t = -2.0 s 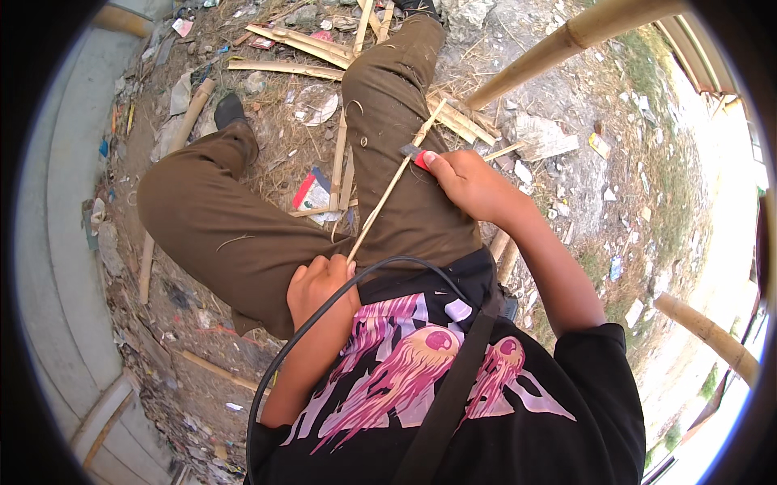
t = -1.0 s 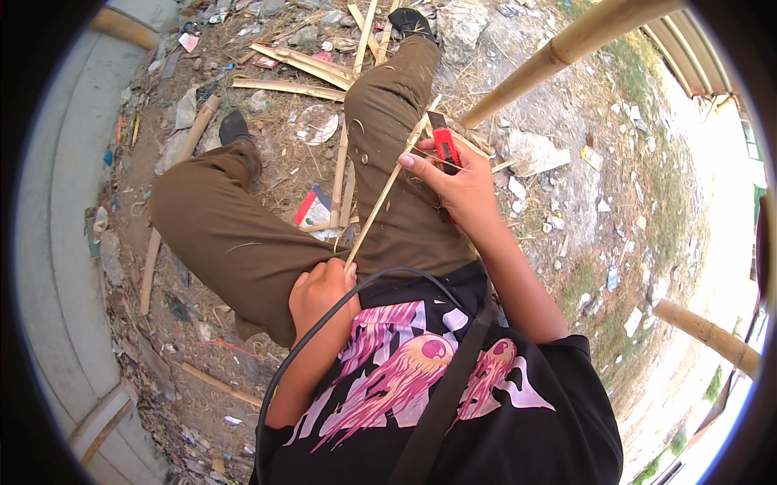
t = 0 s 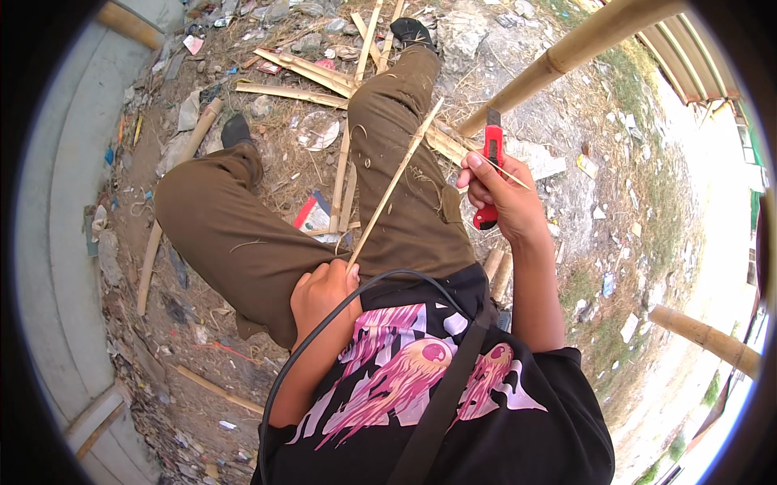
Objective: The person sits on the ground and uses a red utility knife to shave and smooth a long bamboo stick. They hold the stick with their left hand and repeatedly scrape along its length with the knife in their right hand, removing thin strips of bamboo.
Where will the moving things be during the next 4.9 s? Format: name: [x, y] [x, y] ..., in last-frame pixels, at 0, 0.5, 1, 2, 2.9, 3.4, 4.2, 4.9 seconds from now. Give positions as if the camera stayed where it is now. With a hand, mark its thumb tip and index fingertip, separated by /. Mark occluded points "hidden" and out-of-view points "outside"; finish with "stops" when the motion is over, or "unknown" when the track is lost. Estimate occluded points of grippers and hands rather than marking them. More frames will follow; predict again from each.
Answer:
long flat bamboo stick: [382, 204] [380, 209] [380, 190] [382, 195] [353, 177] [372, 181] [319, 193] [392, 177]
red utility knife: [492, 167] [475, 170] [481, 139] [445, 199] [444, 235] [476, 179] [449, 200] [430, 182]
short thin bamboo shaving: [503, 172] [485, 171] hidden hidden hidden hidden hidden hidden
left hand: [356, 270]/[346, 278] [356, 270]/[345, 280] [363, 256]/[355, 265] [361, 253]/[357, 255] [348, 234]/[344, 244] [353, 229]/[367, 235] [326, 258]/[320, 240] [384, 215]/[391, 219]
right hand: [474, 155]/[465, 165] [455, 163]/[453, 178] [454, 137]/[452, 147] [412, 184]/[415, 188] [409, 250]/[417, 260] [451, 174]/[453, 193] [455, 184]/[419, 180] [425, 177]/[447, 181]

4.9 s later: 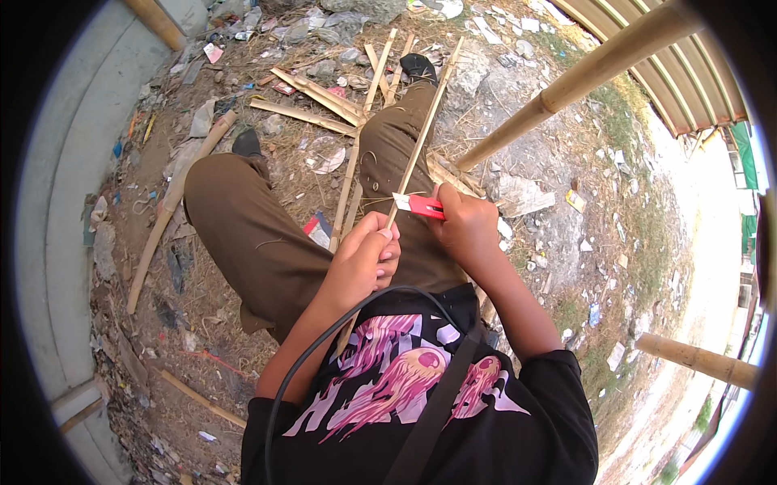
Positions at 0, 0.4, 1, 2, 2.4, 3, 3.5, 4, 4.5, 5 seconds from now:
long flat bamboo stick: [398, 199] [406, 197] [405, 196] [384, 196] [392, 189] [401, 200] [393, 198] [386, 185] [442, 179] [394, 171]
red utility knife: [430, 207] [466, 130] [463, 129] [425, 186] [447, 122] [473, 92] [464, 94] [411, 189] [509, 82] [409, 213]
left hand: [389, 232]/[395, 236] [388, 251]/[394, 256] [385, 257]/[392, 259] [360, 260]/[372, 263] [364, 276]/[374, 279] [372, 278]/[381, 286] [360, 277]/[383, 290] [364, 239]/[373, 261] [398, 264]/[400, 289] [367, 262]/[373, 270]
right hand: [425, 202]/[445, 207] [464, 136]/[477, 144] [466, 138]/[477, 139] [429, 162]/[447, 176] [449, 120]/[463, 127] [472, 83]/[482, 101] [461, 97]/[469, 102] [409, 183]/[424, 192] [498, 84]/[505, 96] [412, 183]/[430, 202]

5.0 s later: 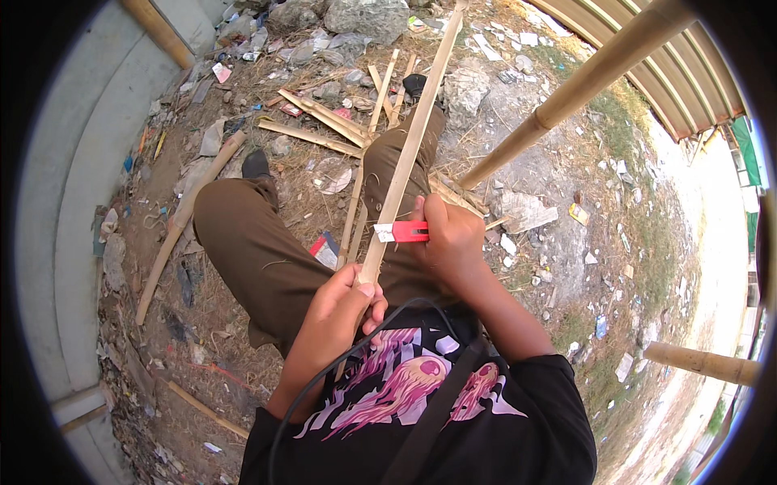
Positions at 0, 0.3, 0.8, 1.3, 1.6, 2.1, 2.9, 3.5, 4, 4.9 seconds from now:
long flat bamboo stick: [396, 192] [371, 197] [381, 186] [432, 185] [420, 191] [427, 182] [410, 159] [412, 168] [354, 166] [398, 166]
red utility knife: [412, 232] [397, 224] [404, 224] [505, 89] [423, 244] [458, 175] [417, 240] [480, 60] [394, 152] [464, 51]
left hand: [371, 278]/[377, 286] [343, 292]/[357, 305] [365, 276]/[374, 293] [383, 292]/[389, 309] [381, 281]/[388, 298] [383, 283]/[390, 300] [369, 283]/[379, 300] [369, 291]/[376, 310] [344, 272]/[356, 296] [364, 287]/[373, 309]
right hand: [414, 203]/[431, 221] [398, 202]/[417, 219] [413, 178]/[428, 198] [497, 95]/[508, 106] [425, 207]/[440, 225] [448, 160]/[466, 172] [419, 206]/[439, 228] [477, 65]/[488, 75] [410, 115]/[431, 127] [462, 50]/[473, 59]

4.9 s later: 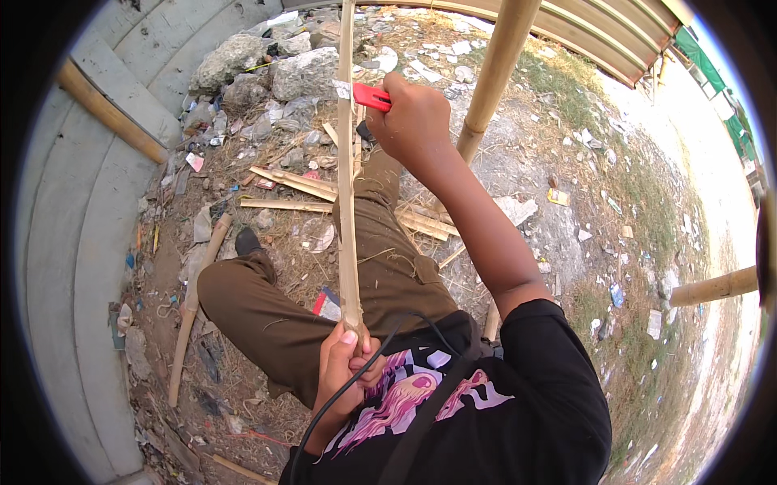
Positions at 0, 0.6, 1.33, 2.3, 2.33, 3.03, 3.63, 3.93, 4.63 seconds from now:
long flat bamboo stick: [347, 218] [346, 221] [344, 233] [367, 214] [362, 215] [353, 213] [313, 207] [326, 212] [322, 215]
red utility knife: [374, 98] [369, 229] [373, 288] [392, 151] [384, 196] [382, 145] [347, 224] [351, 189] [335, 29]
left hand: [347, 325]/[361, 343] [342, 323]/[356, 338] [347, 327]/[359, 338] [363, 325]/[377, 338] [361, 325]/[374, 338] [357, 324]/[368, 338] [329, 316]/[344, 326] [336, 316]/[347, 330] [336, 315]/[350, 328]
right hand: [371, 99]/[384, 102] [359, 216]/[376, 226] [358, 266]/[377, 271] [386, 144]/[402, 158] [383, 172]/[399, 187] [389, 141]/[406, 141] [351, 186]/[369, 192] [350, 169]/[369, 179] [333, 41]/[347, 40]

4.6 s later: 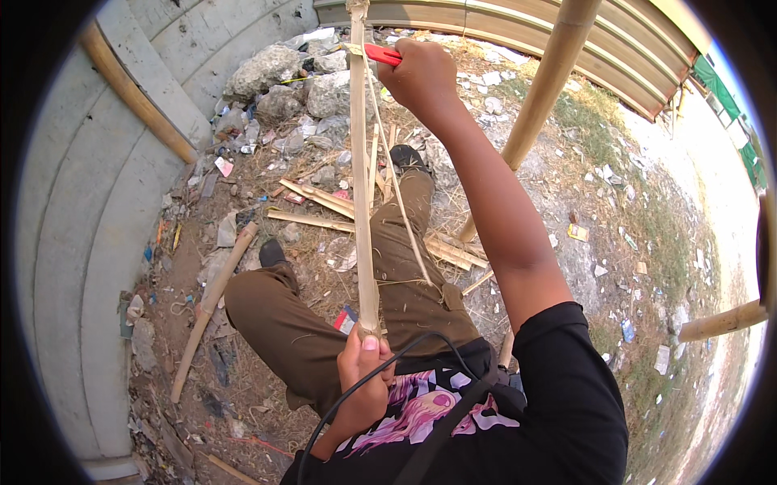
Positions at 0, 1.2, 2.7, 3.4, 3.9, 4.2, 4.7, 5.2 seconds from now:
long flat bamboo stick: [363, 236] [373, 347] [371, 312] [374, 309] [401, 320] [405, 327] [400, 327] [395, 324]
red utility knife: [385, 56] [434, 284] [389, 250] [431, 276] [431, 272] [428, 277] [422, 290] [425, 280]
long thin bamboo sliver: hidden hidden [392, 297] [337, 318] [386, 344] [402, 351] [396, 355] [386, 343]
left hand: [369, 334]/[380, 347] [352, 389]/[329, 391] [373, 312]/[380, 334] [374, 318]/[377, 344] [399, 333]/[401, 359] [402, 335]/[404, 361] [399, 340]/[403, 361] [395, 330]/[386, 312]
right hand: [383, 67]/[396, 68] [435, 291]/[450, 289] [393, 238]/[401, 250] [435, 274]/[445, 275] [436, 270]/[441, 278] [431, 273]/[440, 286] [426, 279]/[441, 297] [429, 280]/[441, 288]

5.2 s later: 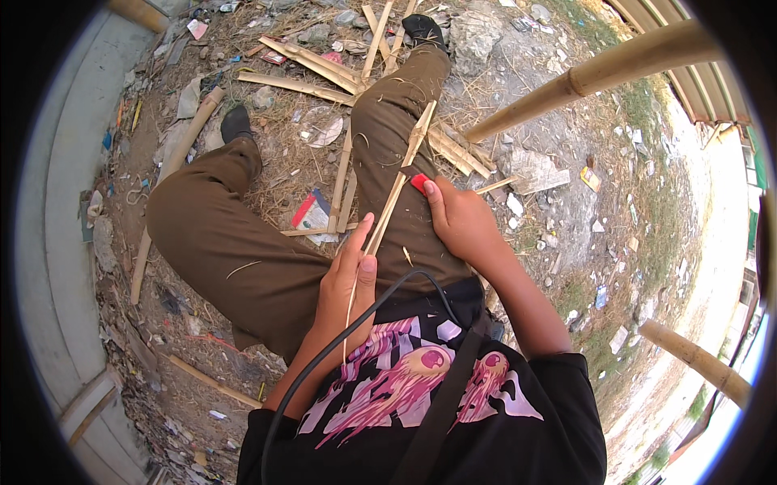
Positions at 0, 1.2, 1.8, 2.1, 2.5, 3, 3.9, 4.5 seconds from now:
long flat bamboo stick: [375, 242] [374, 258] [368, 245] [371, 245] [372, 243] [371, 247] [380, 230] [383, 232]
red utility knife: [421, 183] [422, 188] [447, 181] [431, 211] [422, 207] [426, 198] stops
long thin bamboo sliver: [359, 267] [333, 256] [344, 251] [352, 269] [360, 280] [341, 272] [359, 272] [373, 274]
left hand: [374, 254]/[364, 221] [333, 243]/[348, 260] [354, 253]/[347, 254] [369, 262]/[361, 267] [379, 263]/[367, 269] [355, 257]/[355, 273] [377, 257]/[383, 260] [375, 252]/[378, 262]
right hand: [428, 187]/[439, 198] [428, 182]/[434, 203] [448, 189]/[446, 200] [432, 218]/[446, 210] [415, 216]/[435, 209] [408, 203]/[425, 198] stops

